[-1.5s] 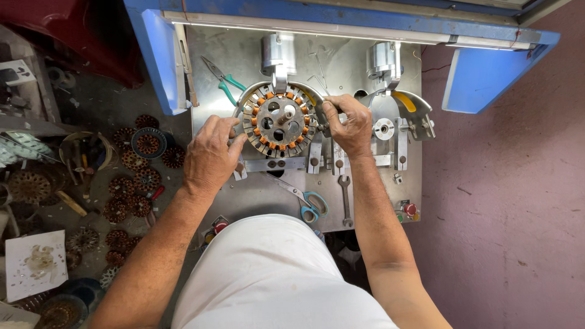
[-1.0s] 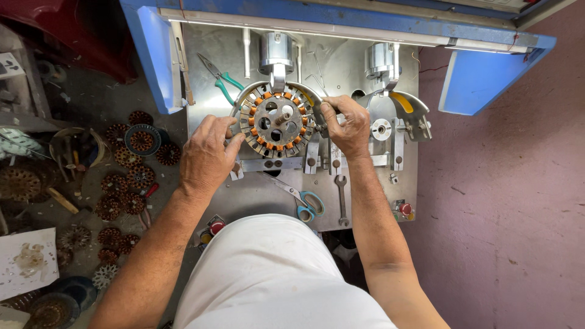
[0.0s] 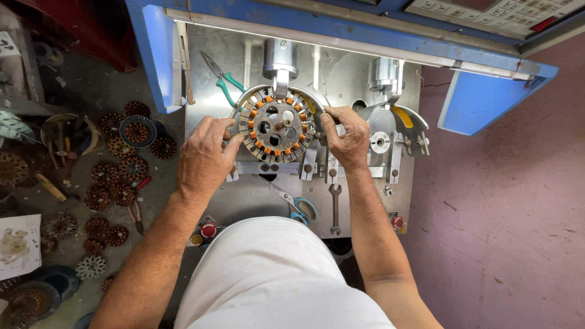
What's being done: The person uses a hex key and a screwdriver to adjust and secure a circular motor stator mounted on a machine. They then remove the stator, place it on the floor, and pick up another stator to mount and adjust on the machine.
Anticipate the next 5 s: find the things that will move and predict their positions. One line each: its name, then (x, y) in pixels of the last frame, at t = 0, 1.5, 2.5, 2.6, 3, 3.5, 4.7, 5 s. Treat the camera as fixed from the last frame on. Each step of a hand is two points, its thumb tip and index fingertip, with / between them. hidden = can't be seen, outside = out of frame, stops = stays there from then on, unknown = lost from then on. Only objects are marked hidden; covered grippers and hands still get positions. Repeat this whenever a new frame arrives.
left hand: (242, 139)/(232, 123) (243, 96)/(229, 82) (251, 69)/(236, 66) (251, 68)/(236, 66) (252, 68)/(238, 66) (253, 67)/(238, 66) (277, 91)/(265, 67) (259, 107)/(254, 89)
right hand: (324, 114)/(324, 110) (326, 110)/(326, 106) (327, 112)/(327, 108) (327, 112)/(328, 107) (328, 113)/(327, 107) (327, 113)/(327, 108) (328, 105)/(326, 101) (323, 75)/(324, 71)

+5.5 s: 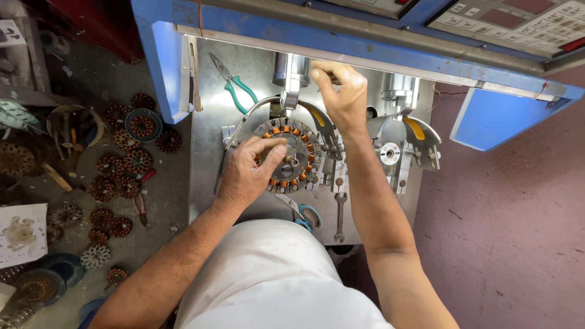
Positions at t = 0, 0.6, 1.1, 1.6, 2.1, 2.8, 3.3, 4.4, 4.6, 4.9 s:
left hand: (282, 151)/(283, 146) (301, 185)/(293, 171) (317, 224)/(306, 214) (294, 223)/(300, 221) (287, 192)/(292, 194) (339, 232)/(335, 226) (346, 253)/(343, 246) (268, 214)/(262, 210) (269, 216)/(261, 213) (251, 219)/(247, 215)
right hand: (316, 73)/(314, 65) (313, 173)/(312, 167) (325, 195)/(329, 198) (327, 180)/(322, 180) (313, 188)/(305, 190) (330, 90)/(335, 68) (319, 164)/(308, 160) (307, 142)/(311, 153) (303, 116)/(314, 129) (315, 122)/(324, 137)

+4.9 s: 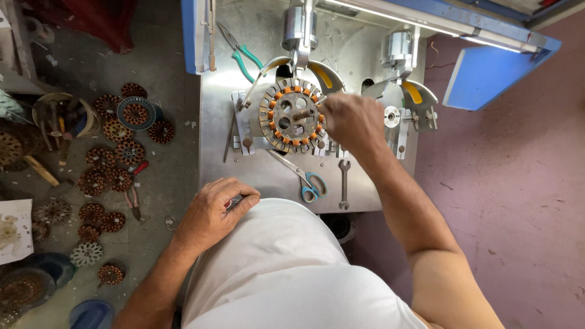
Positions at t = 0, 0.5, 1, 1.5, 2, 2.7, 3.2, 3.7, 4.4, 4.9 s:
copper-wound motor stator: (293, 116) (293, 116) (293, 116) (293, 116) (293, 116) (293, 116) (293, 88) (293, 93) (302, 94) (319, 95)
L-shaped metal hex key: (341, 75) (341, 75) (341, 75) (341, 75) (341, 75) (341, 75) (334, 74) (400, 51) (360, 110) (336, 145)
steel open-ended wrench: (345, 185) (345, 185) (345, 185) (363, 171) (329, 173) stops
left hand: (259, 199)/(253, 197) (257, 199)/(254, 193) (259, 182)/(253, 178) (284, 177)/(279, 167) (255, 186)/(252, 171) (271, 150)/(264, 141) (271, 120)/(265, 108) (279, 118)/(268, 107) (277, 109)/(280, 111) (266, 103)/(274, 96)
right hand: (320, 107)/(328, 122) (311, 89)/(327, 108) (364, 163)/(366, 161) (358, 184)/(367, 171) (367, 171)/(371, 166) (341, 57)/(335, 55) (331, 63)/(331, 55) (416, 71)/(420, 74) (340, 162)/(334, 152) (345, 163)/(347, 147)

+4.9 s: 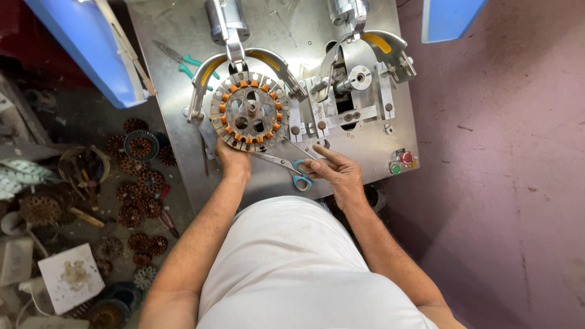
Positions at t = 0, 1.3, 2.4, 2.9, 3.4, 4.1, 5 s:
copper-wound motor stator: (250, 111) (302, 86) (299, 90) (298, 84) (293, 82) (282, 95) (238, 169)
L-shaped metal hex key: (300, 149) (327, 134) (326, 136) (308, 128) (303, 133) (301, 177) (301, 177)
left hand: (230, 132)/(236, 123) (293, 107)/(295, 102) (289, 111)/(293, 112) (290, 109)/(289, 104) (289, 109)/(294, 105) (255, 111)/(264, 103) (199, 165)/(218, 116)
right hand: (315, 163)/(316, 146) (316, 141)/(311, 136) (306, 139)/(296, 140) (303, 135)/(307, 139) (298, 146)/(306, 146) (286, 99)/(297, 80) (302, 124)/(292, 120)

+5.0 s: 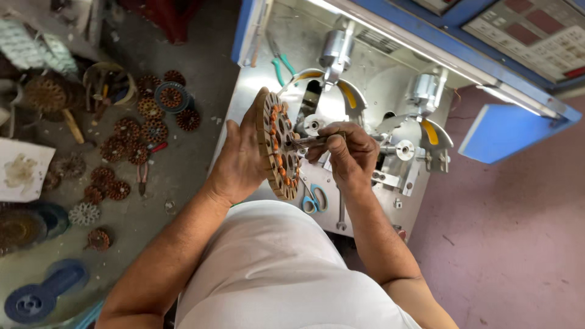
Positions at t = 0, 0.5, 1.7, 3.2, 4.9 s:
copper-wound motor stator: (278, 143) (193, 179) (169, 158) (181, 170) hidden
left hand: (232, 121)/(263, 90) (198, 195)/(166, 133) (235, 212)/(228, 211) (224, 222)/(212, 225) (338, 185)/(350, 177)
right hand: (334, 140)/(324, 131) (259, 134)/(245, 138) (213, 162)/(215, 159) (239, 186)/(242, 178) (292, 205)/(292, 206)

